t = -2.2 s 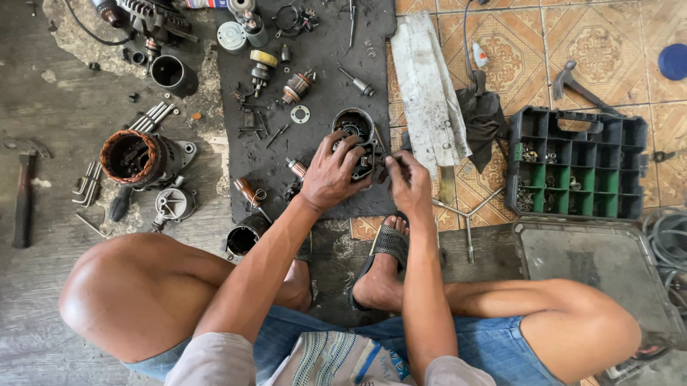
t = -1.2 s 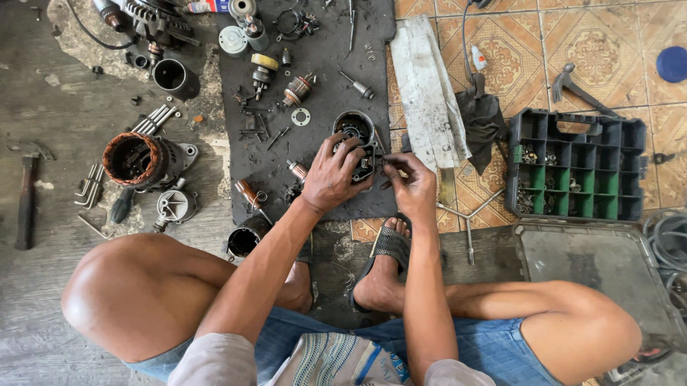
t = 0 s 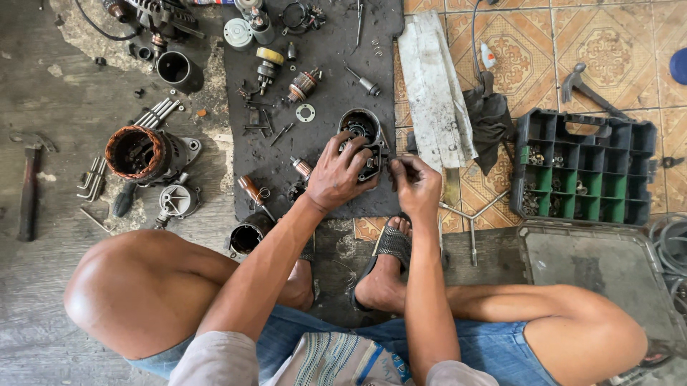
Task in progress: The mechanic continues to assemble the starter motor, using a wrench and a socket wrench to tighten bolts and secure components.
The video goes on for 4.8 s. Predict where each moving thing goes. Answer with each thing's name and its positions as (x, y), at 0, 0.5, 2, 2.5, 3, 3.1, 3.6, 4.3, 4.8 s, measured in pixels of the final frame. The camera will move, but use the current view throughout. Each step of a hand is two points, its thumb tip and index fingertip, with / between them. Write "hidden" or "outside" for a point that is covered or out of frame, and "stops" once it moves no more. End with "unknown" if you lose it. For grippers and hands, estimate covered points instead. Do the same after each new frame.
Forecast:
right hand: (397, 159)/(392, 163) (387, 166)/(389, 159) (386, 169)/(391, 157) (390, 173)/(404, 157) (383, 164)/(387, 158) (385, 163)/(388, 155) (387, 163)/(390, 157) (389, 161)/(391, 164) (481, 205)/(494, 217)

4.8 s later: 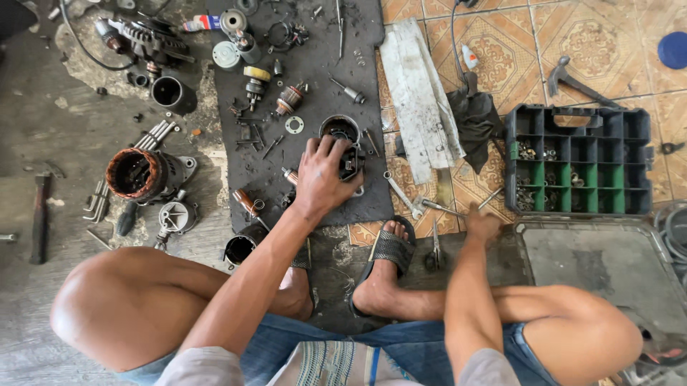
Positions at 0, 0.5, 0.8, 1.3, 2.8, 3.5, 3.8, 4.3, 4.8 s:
starter motor housing assembly: (342, 153) (328, 159) (329, 160) (334, 160) (339, 154) stops
Y-shaped socket wrench: (469, 216) (466, 206) (477, 183) (432, 183) (427, 187) (433, 185) (437, 181) (428, 186) (436, 183)
left hand: (360, 176)/(348, 147) (339, 171)/(326, 141) (340, 172)/(328, 143) (348, 177)/(339, 149) (353, 181)/(343, 151) stops
right hand: (471, 204)/(487, 216) (467, 196)/(477, 199) (464, 184)/(467, 177) (418, 180)/(419, 189) (423, 190)/(414, 182) (424, 197)/(410, 182) (424, 196)/(412, 183) (424, 189)/(408, 180) (429, 185)/(419, 174)

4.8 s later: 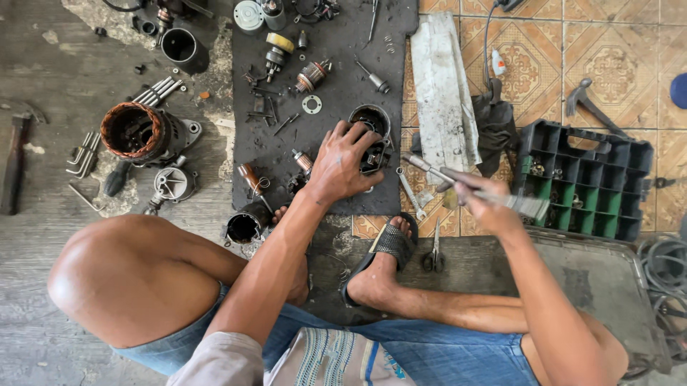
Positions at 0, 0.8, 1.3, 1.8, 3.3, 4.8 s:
starter motor housing assembly: (370, 143) (371, 143) (370, 143) (370, 143) (357, 155) (360, 161)
Y-shaped socket wrench: (464, 188) (465, 189) (464, 191) (464, 191) (452, 219) (444, 218)
left hand: (383, 175)/(377, 141) (385, 175)/(377, 142) (383, 174)/(377, 142) (383, 176)/(377, 142) (352, 182)/(348, 133) (367, 192)/(358, 134)
right hand: (454, 188)/(446, 176) (458, 195)/(438, 183) (454, 194)/(431, 183) (450, 200)/(433, 181) (448, 230)/(446, 216) (393, 163)/(384, 139)

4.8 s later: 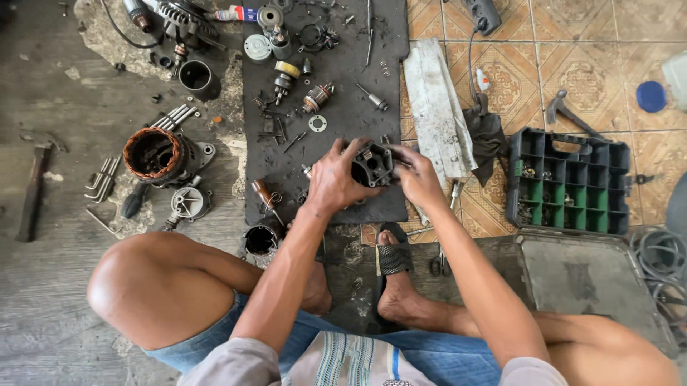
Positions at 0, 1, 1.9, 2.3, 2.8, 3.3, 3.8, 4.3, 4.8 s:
Y-shaped socket wrench: (451, 214) (487, 194) (459, 181) (460, 173) (453, 176) (474, 195) (448, 180) stops
left hand: (379, 194)/(368, 142) (396, 183)/(389, 155) (393, 179)/(387, 152) (389, 181)/(387, 159) (371, 177)/(374, 155) stops
right hand: (400, 168)/(390, 147) (488, 189)/(468, 189) (443, 172)/(443, 186) (446, 166)/(448, 178) (451, 167)/(440, 174) (466, 187)/(464, 190) (435, 170)/(424, 175) (432, 174)/(422, 178) (436, 175)/(419, 177)

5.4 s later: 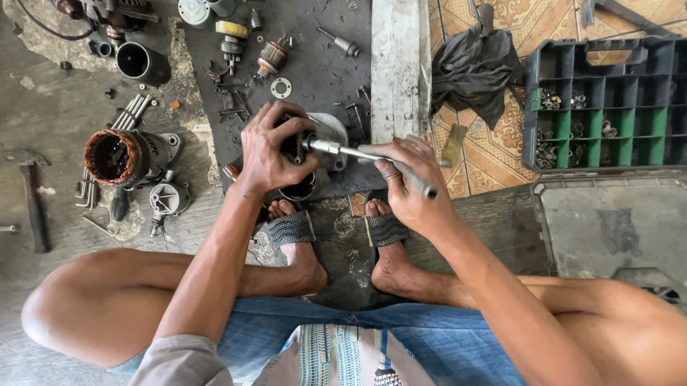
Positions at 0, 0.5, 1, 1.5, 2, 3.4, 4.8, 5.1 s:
Y-shaped socket wrench: (395, 159) (478, 141) (471, 173) stops
flat silver combination wrench: (406, 162) (406, 162) (405, 159) (422, 158) (365, 174) (368, 155) (363, 150) (362, 151)
left hand: (312, 155)/(313, 134) (318, 156)/(319, 133) (320, 154)/(321, 132) (321, 155)/(321, 132) (323, 154)/(322, 131) (327, 155)/(330, 133) (321, 154)/(320, 131) (324, 153)/(321, 132)
right hand: (377, 161)/(360, 150) (464, 129)/(501, 103) (401, 179)/(410, 151) (417, 160)/(420, 161) (375, 190)/(375, 173) (378, 160)/(362, 155) (381, 152)/(368, 150) (378, 155)/(364, 152)

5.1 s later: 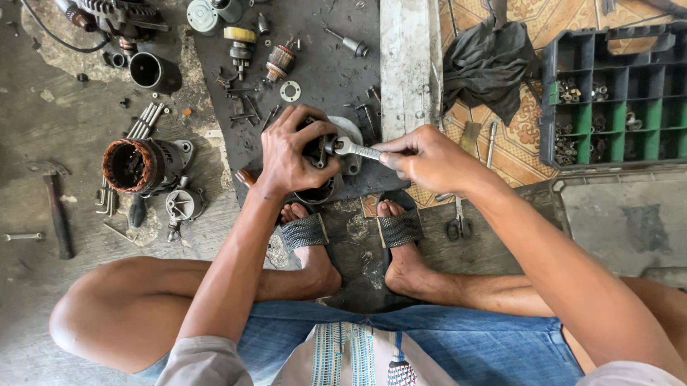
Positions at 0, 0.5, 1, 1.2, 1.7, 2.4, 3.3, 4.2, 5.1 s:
flat silver combination wrench: (376, 154) (376, 154) (375, 152) (384, 155) (383, 155) (373, 156) (382, 158) (378, 157) (401, 137)
left hand: (337, 158)/(334, 136) (336, 158)/(339, 135) (332, 160)/(337, 136) (335, 161)/(339, 138) (337, 162)/(337, 138) (335, 160)/(336, 137) (322, 148)/(336, 127) (321, 144)/(333, 134) (319, 142)/(332, 131)
right hand: (392, 158)/(378, 155) (386, 158)/(371, 148) (398, 161)/(384, 151) (402, 166)/(392, 160) (396, 157)/(383, 153) (394, 167)/(379, 153) (397, 166)/(380, 161) (399, 170)/(385, 155) (421, 144)/(400, 133)

